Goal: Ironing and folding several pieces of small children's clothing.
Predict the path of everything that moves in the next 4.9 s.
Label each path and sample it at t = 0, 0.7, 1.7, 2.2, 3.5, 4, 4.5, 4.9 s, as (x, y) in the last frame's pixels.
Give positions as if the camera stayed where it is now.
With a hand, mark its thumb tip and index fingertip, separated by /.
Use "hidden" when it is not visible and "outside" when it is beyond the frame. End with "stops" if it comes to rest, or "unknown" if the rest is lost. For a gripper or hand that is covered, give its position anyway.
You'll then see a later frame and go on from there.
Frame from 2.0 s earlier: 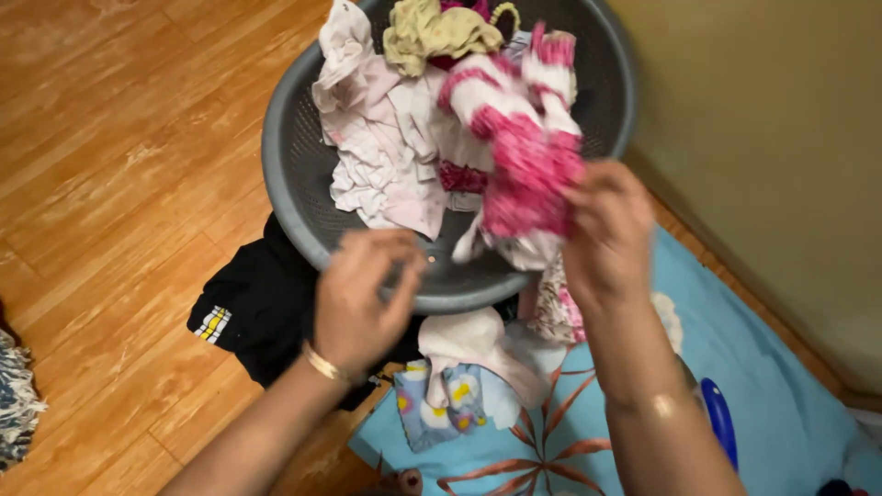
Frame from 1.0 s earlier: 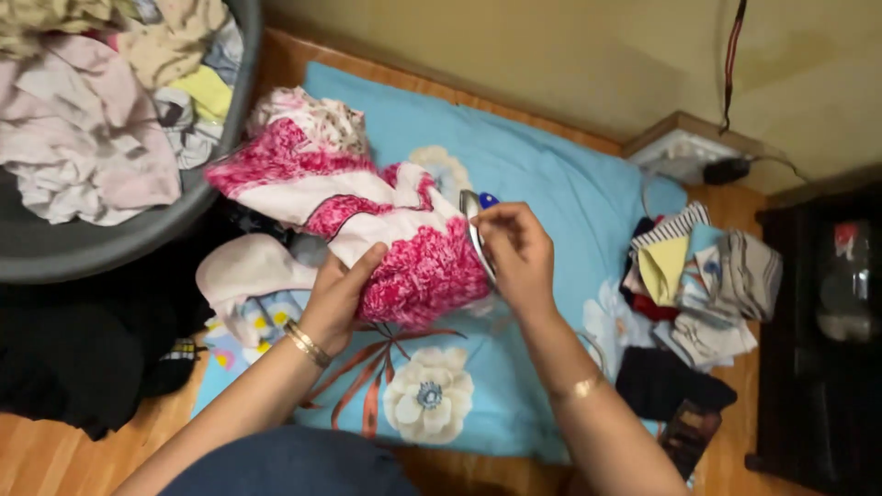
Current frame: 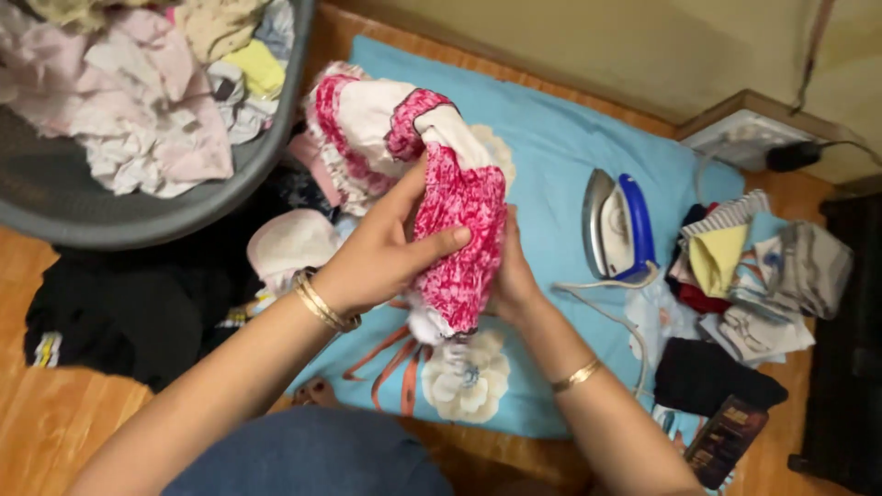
pink and white child's dress: (434, 200) (549, 179) (486, 229) (489, 213) (493, 214) (495, 206) (485, 194) (485, 194)
blue and white electric iron: (617, 227) (617, 227) (617, 227) (617, 227) (615, 237) (596, 245) (523, 256) (510, 251)
left hand: (467, 238)/(457, 151) (447, 284)/(464, 303) (431, 303)/(409, 317) (444, 236)/(442, 204) (407, 315)/(393, 298) (466, 301)/(470, 287) (419, 339)/(440, 314) (423, 336)/(439, 312)
right hand: (510, 206)/(455, 201) (465, 263)/(484, 203) (494, 280)/(522, 278) (536, 213)/(585, 178) (574, 247)/(606, 224) (609, 242)/(624, 225) (499, 251)/(521, 239) (501, 246)/(521, 240)

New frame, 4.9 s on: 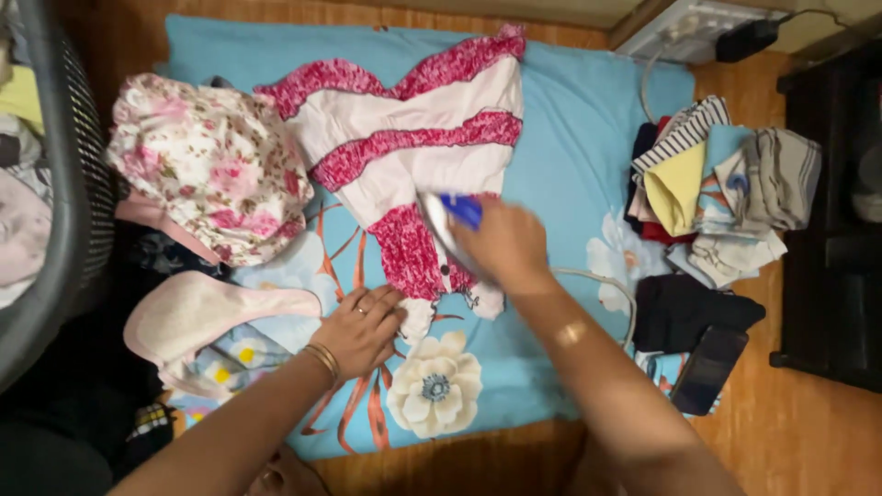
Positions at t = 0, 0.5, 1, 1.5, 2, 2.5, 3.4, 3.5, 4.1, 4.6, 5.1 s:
pink and white child's dress: (420, 158) (420, 158) (420, 158) (422, 165) (434, 220) (431, 223) (420, 213) (417, 215) (417, 218) (412, 247) (409, 216)
blue and white electric iron: (462, 231) (470, 249) (422, 259) (578, 181) (578, 183) (574, 190) (400, 250) (394, 278) (407, 260) (485, 238) (372, 270)
left hand: (391, 341)/(401, 311) (387, 336)/(395, 317) (336, 278)/(328, 264) (395, 255)/(358, 231) (419, 289)/(402, 287) (386, 228)/(366, 228) (309, 240)/(282, 240) (311, 237)/(277, 240) (299, 223)/(282, 232) (297, 241)/(305, 223) (265, 237)/(253, 230)
right hand: (451, 223)/(473, 208) (456, 231)/(484, 224) (403, 260)/(422, 233) (569, 159)/(610, 136) (510, 287)/(519, 238) (575, 188)/(603, 158) (383, 253)/(407, 231) (379, 307)/(389, 275) (380, 253)/(387, 230) (471, 245)/(488, 218) (348, 291)/(365, 257)

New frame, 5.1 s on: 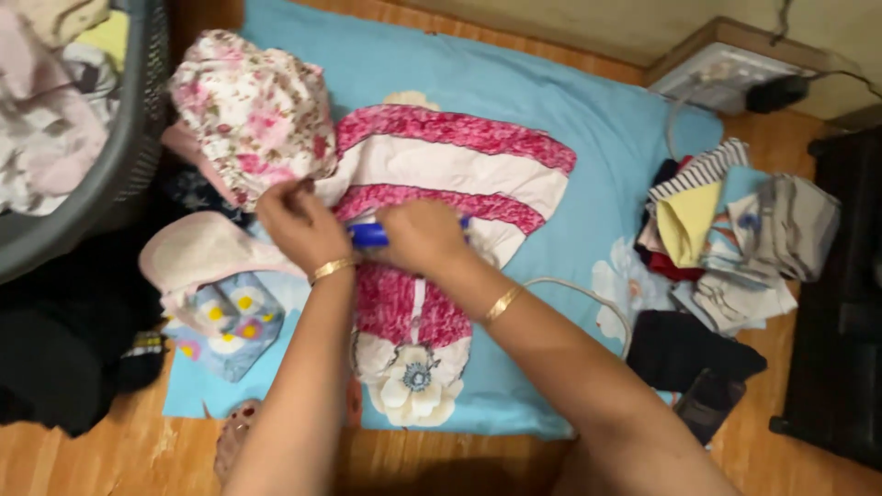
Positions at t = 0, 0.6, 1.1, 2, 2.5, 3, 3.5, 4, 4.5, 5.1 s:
pink and white child's dress: (434, 200) (440, 224) (413, 186) (462, 195) (455, 195) (446, 193) (454, 196) (446, 203) (451, 184) (451, 184)
blue and white electric iron: (393, 237) (610, 201) (619, 203) (619, 203) (617, 206) (449, 265) (415, 310) (467, 253) (541, 172) (574, 120)
left hand: (303, 194)/(294, 186) (478, 269)/(461, 239) (471, 204)/(472, 201) (353, 172)/(342, 145) (426, 238)/(418, 233) (374, 201)/(346, 192) (365, 196)/(359, 188) (370, 197)/(355, 194) (487, 273)/(470, 225) (497, 271)/(480, 217)
right hand: (367, 256)/(388, 229) (590, 184)/(629, 184) (492, 248)/(499, 195) (434, 293)/(439, 255) (619, 193)/(648, 171) (432, 297)/(446, 265) (403, 337)/(401, 323) (435, 263)/(445, 236) (527, 157)/(555, 160) (565, 103)/(594, 109)

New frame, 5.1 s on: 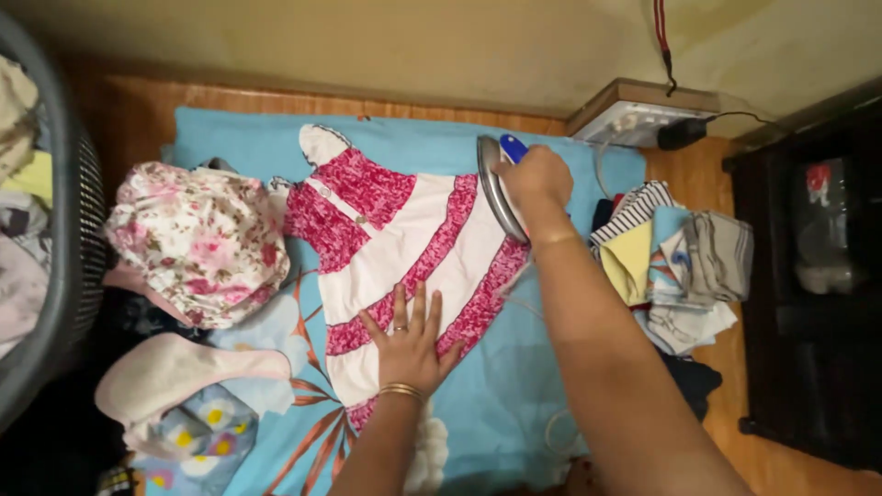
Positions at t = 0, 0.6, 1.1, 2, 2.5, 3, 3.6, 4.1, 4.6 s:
pink and white child's dress: (407, 255) (407, 255) (407, 255) (407, 255) (407, 255) (407, 255) (410, 277) (422, 265) (479, 219)
blue and white electric iron: (507, 186) (459, 244) (390, 269) (372, 351) (468, 242) (548, 218) (571, 255) stops
left hand: (461, 340)/(435, 290) (410, 314)/(378, 283) (320, 319)/(304, 315) (316, 321)/(315, 314) (400, 305)/(380, 269) (436, 312)/(408, 271) (352, 249)/(327, 248) (405, 244)/(404, 213) (362, 221)/(344, 181)
right hand: (496, 171)/(525, 171) (458, 219)/(490, 213) (394, 256)/(416, 227) (387, 333)/(396, 302) (468, 213)/(499, 213) (548, 183)/(587, 180) (403, 201)/(421, 168) (474, 160)/(469, 165) (577, 234)/(590, 194)

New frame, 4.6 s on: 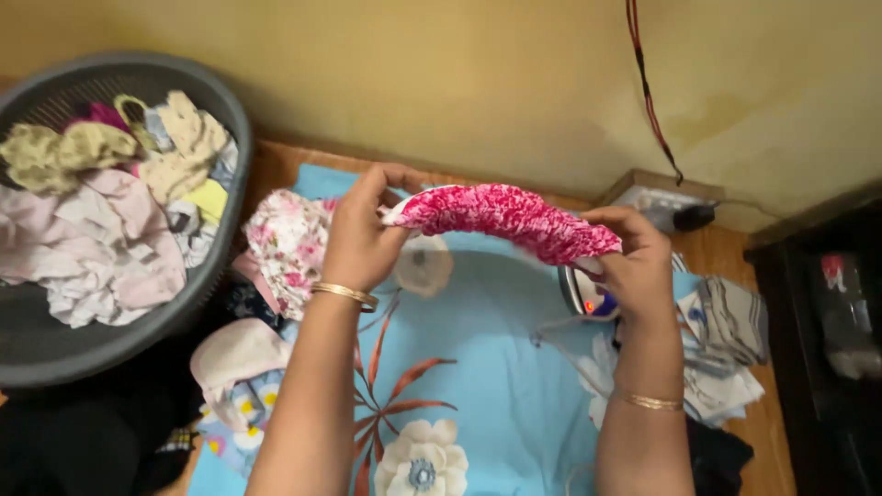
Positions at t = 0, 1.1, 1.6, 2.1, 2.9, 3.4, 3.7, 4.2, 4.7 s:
pink and white child's dress: (503, 220) (448, 333) stops
blue and white electric iron: (588, 292) (588, 292) (572, 262) (431, 306) (393, 357) (509, 373) (431, 362) (469, 364) (545, 345)
left hand: (421, 216)/(414, 187) (489, 363)/(480, 311) (398, 296)/(395, 294) (342, 271)/(350, 296) (371, 223)/(367, 242) (388, 303)/(372, 309) (358, 299)/(342, 301) (450, 287)/(443, 290) (477, 346)/(478, 308)
right hand: (583, 254)/(592, 221) (559, 367)/(571, 339) (596, 246)/(607, 228) (425, 321)/(439, 300) (351, 388)/(362, 383) (492, 399)/(512, 381) (391, 374)/(423, 368) (440, 378)/(457, 361) (535, 340)/(566, 343)

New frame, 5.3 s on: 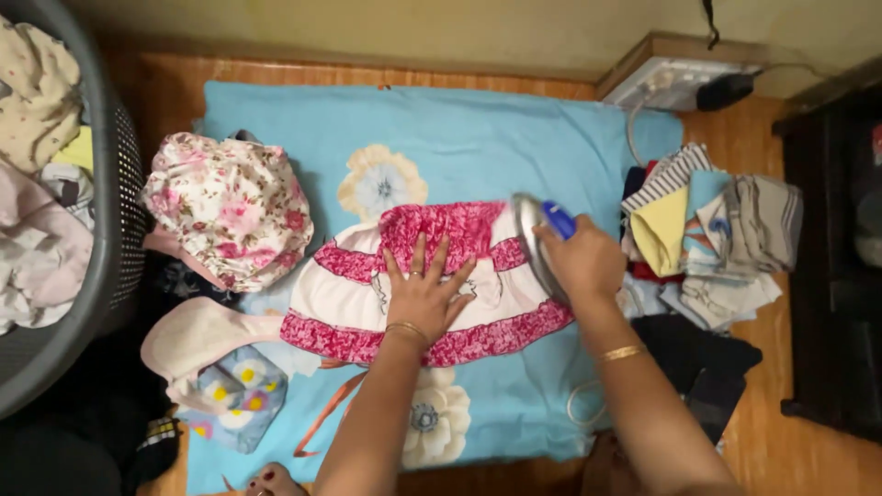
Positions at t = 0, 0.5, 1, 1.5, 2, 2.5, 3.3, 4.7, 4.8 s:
pink and white child's dress: (427, 282) (427, 282) (400, 285) (389, 293) (381, 293) (381, 292) (370, 297) stops
blue and white electric iron: (547, 245) (555, 192) (546, 208) (546, 208) (546, 208) (546, 208) (546, 208) (448, 360) (437, 383)
left hand: (471, 295)/(474, 259) (462, 287)/(444, 239) (467, 287)/(470, 275) (425, 216)/(446, 235) (432, 230)/(417, 219) (432, 229)/(416, 223) (447, 276)/(442, 232) (402, 247)/(400, 248) (418, 239)/(415, 237)
right hand: (535, 229)/(573, 236) (523, 191)/(539, 183) (486, 240)/(503, 229) (448, 288)/(453, 256) (418, 347)/(428, 304) (401, 362)/(413, 354) (461, 293)/(461, 256) (431, 390)/(443, 366) (430, 415)/(434, 388)

